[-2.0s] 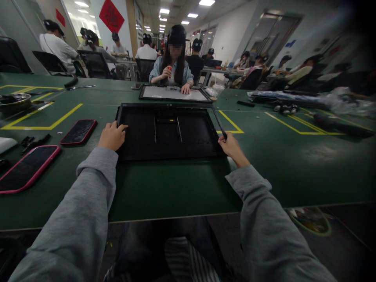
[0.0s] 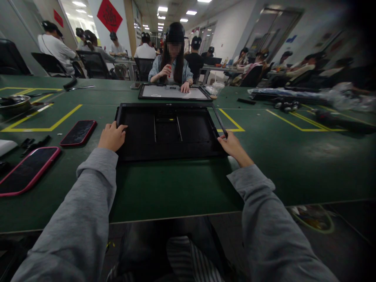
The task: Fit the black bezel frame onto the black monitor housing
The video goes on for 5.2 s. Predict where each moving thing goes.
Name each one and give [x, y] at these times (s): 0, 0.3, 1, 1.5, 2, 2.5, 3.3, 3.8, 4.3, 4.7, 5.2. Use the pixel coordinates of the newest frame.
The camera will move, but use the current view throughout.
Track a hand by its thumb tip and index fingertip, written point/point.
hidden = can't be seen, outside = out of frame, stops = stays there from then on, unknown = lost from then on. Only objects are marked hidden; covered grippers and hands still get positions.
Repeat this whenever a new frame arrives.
black monitor bezel frame: [169, 130] [170, 130] [172, 115] [175, 100] [177, 98] [177, 99] [173, 111] [172, 117] stops
left hand: [125, 132]/[126, 126] [123, 132]/[126, 126] [115, 121]/[114, 107] [107, 115]/[87, 96] [111, 113]/[94, 96] [111, 115]/[96, 98] [115, 119]/[109, 112] [119, 123]/[114, 118] stops
right hand: [219, 138]/[220, 136] [221, 136]/[220, 135] [233, 126]/[233, 121] [248, 124]/[250, 114] [251, 125]/[254, 114] [246, 126]/[250, 117] [233, 127]/[234, 123] [228, 132]/[230, 126] [225, 133]/[226, 129] stops

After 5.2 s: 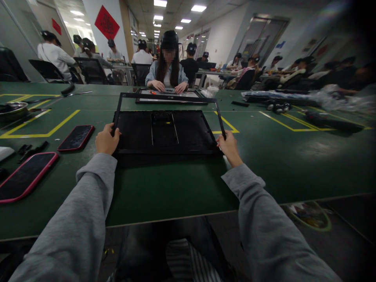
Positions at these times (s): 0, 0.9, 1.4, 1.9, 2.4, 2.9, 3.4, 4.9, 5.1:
black monitor bezel frame: [167, 123] [167, 125] [167, 123] [174, 93] [171, 107] [167, 125] [167, 127] stops
left hand: [118, 130]/[113, 124] [120, 131]/[114, 125] [119, 130]/[114, 124] [108, 122]/[97, 110] [113, 123]/[105, 113] [117, 131]/[114, 124] [117, 133]/[114, 126] stops
right hand: [219, 135]/[221, 131] [217, 136]/[220, 134] [220, 137]/[220, 133] [245, 125]/[246, 115] [235, 128]/[235, 121] [220, 135]/[220, 131] [218, 136]/[217, 133] [217, 139]/[217, 135] [216, 139]/[217, 135]

